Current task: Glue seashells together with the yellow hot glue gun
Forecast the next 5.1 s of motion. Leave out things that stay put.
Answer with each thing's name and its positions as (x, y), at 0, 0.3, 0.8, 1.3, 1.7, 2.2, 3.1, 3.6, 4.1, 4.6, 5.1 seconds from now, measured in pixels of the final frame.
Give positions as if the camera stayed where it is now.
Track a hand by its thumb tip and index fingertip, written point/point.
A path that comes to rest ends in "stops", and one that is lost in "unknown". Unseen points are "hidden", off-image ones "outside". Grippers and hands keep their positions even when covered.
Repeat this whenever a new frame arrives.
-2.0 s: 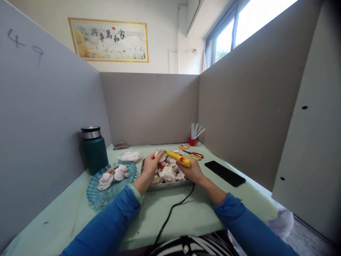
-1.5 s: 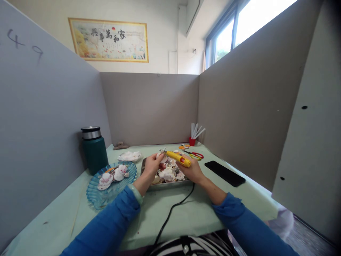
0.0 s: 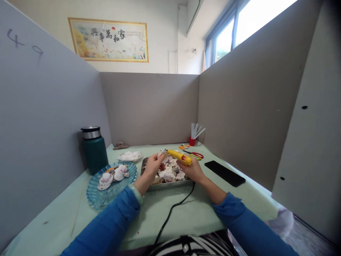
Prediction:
left hand: (167, 154)/(163, 159) (168, 155)/(165, 159) (167, 153)/(164, 160) (167, 153)/(163, 160) (168, 154)/(164, 160) (163, 151)/(161, 158) (162, 151)/(161, 155) (161, 151)/(162, 156) (163, 152)/(163, 158) stops

